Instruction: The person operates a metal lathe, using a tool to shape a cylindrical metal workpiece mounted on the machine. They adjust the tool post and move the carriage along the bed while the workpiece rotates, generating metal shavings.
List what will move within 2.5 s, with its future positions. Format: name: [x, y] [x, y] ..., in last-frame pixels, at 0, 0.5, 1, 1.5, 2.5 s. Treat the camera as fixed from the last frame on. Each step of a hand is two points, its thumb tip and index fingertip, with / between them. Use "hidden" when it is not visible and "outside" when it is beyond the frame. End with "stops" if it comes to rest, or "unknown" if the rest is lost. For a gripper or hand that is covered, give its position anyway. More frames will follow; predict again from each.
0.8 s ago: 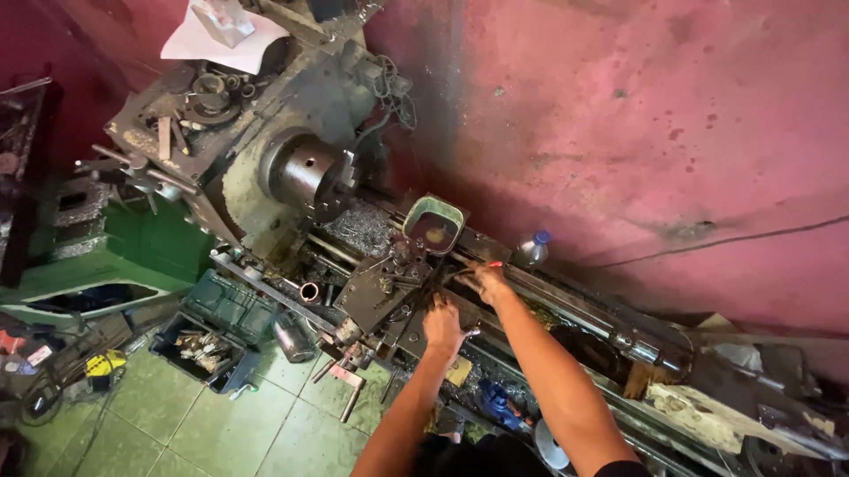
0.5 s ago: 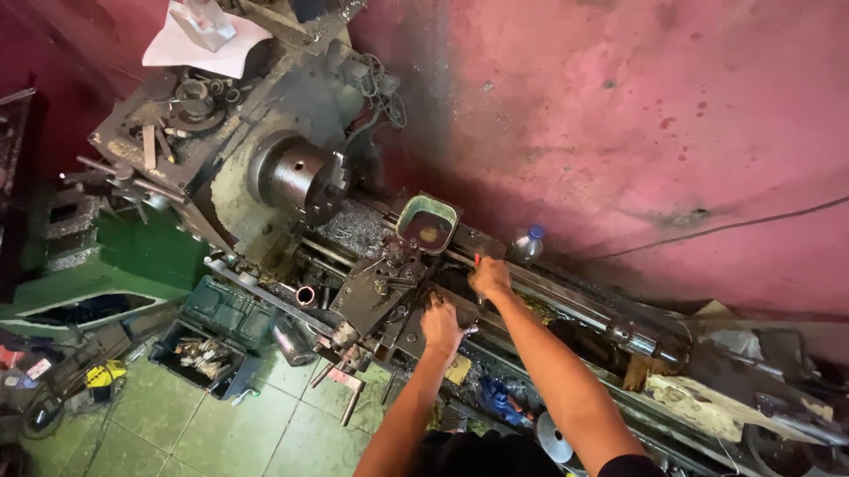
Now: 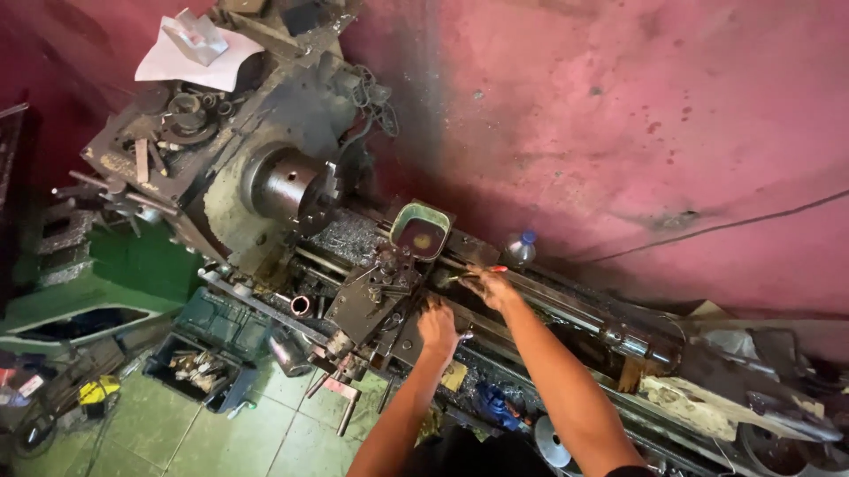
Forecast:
small red-handled tool: [483, 272] [517, 297] [520, 315] [528, 321] [538, 312]
left hand: [451, 317]/[445, 320] [463, 323]/[465, 322] stops
right hand: [464, 264]/[468, 269] [510, 306]/[520, 304] [516, 317]/[519, 317] [515, 325]/[518, 320] [528, 316]/[530, 316]

